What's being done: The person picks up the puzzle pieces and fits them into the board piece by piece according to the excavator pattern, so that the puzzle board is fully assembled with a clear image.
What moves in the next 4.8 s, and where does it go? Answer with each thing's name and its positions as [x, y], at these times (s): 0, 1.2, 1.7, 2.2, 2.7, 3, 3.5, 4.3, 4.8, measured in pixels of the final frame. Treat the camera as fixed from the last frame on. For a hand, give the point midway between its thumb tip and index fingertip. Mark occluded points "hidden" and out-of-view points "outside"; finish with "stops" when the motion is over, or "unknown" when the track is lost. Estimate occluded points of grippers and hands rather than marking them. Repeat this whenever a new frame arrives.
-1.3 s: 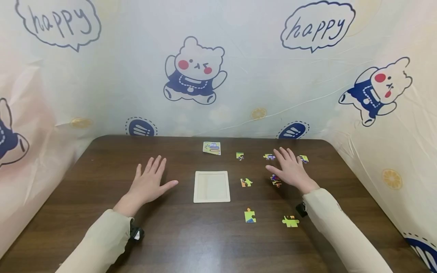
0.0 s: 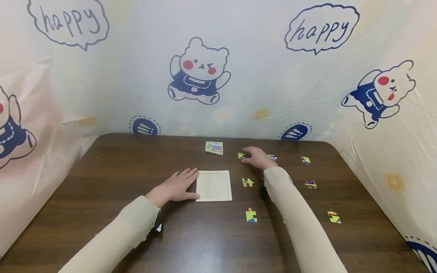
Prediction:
green corner puzzle piece with dark markings: [242, 155] [227, 157] [207, 175] [204, 177] stops
right hand: [236, 155] [223, 157] [203, 174] [199, 180] [198, 179] [199, 178] [200, 179] [243, 153] [266, 151]

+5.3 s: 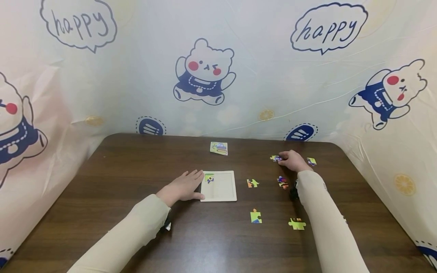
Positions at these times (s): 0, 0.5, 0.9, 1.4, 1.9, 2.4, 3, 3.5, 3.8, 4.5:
green puzzle piece with blue cab windows: [277, 159] [276, 159] [272, 158] [252, 155] [228, 170] [220, 176] stops
right hand: [274, 159] [273, 161] [270, 159] [249, 156] [226, 171] [216, 176] [213, 178] [213, 180] [213, 179] [252, 155]

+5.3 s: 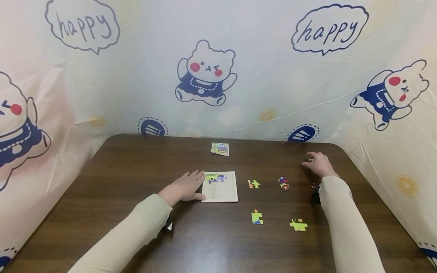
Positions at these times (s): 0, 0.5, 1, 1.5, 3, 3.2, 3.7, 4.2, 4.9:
green corner puzzle piece with blue patch: [313, 162] [312, 162] [309, 166] [310, 168] [243, 167] [235, 173] [228, 176] stops
right hand: [299, 159] [304, 163] [304, 167] [305, 170] [234, 170] [226, 175] [219, 178] stops

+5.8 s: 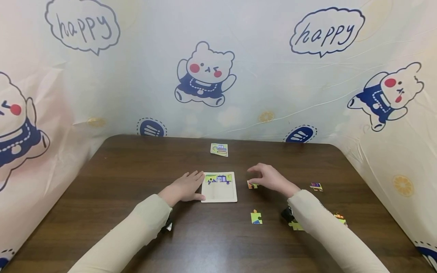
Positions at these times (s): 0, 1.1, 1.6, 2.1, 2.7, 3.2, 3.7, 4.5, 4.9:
green puzzle piece with orange patch: [253, 185] [252, 184] [252, 184] [235, 181] [211, 186] stops
right hand: [242, 178] [249, 185] [248, 185] [232, 182] [208, 187] [206, 188] [207, 188] [231, 174] [250, 172]

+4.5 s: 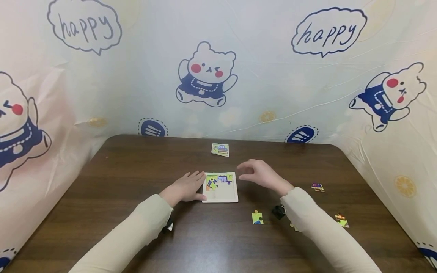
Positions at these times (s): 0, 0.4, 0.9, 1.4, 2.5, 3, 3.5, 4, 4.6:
purple and red puzzle piece: [284, 183] [284, 183] [284, 183] [284, 183] [282, 182] [264, 178] [239, 180] [224, 186] [221, 186]
right hand: [232, 174] [251, 173] [270, 177] [280, 185] [278, 184] [261, 180] [235, 182] [220, 187] [217, 187]

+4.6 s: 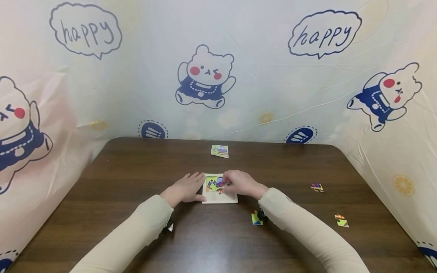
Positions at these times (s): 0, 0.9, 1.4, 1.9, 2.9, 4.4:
purple striped puzzle piece: [317, 187] [317, 187] [317, 187] [317, 187] [316, 186] [289, 177]
right hand: [217, 188] [214, 189] [227, 181] [258, 173] [309, 186] [287, 179]

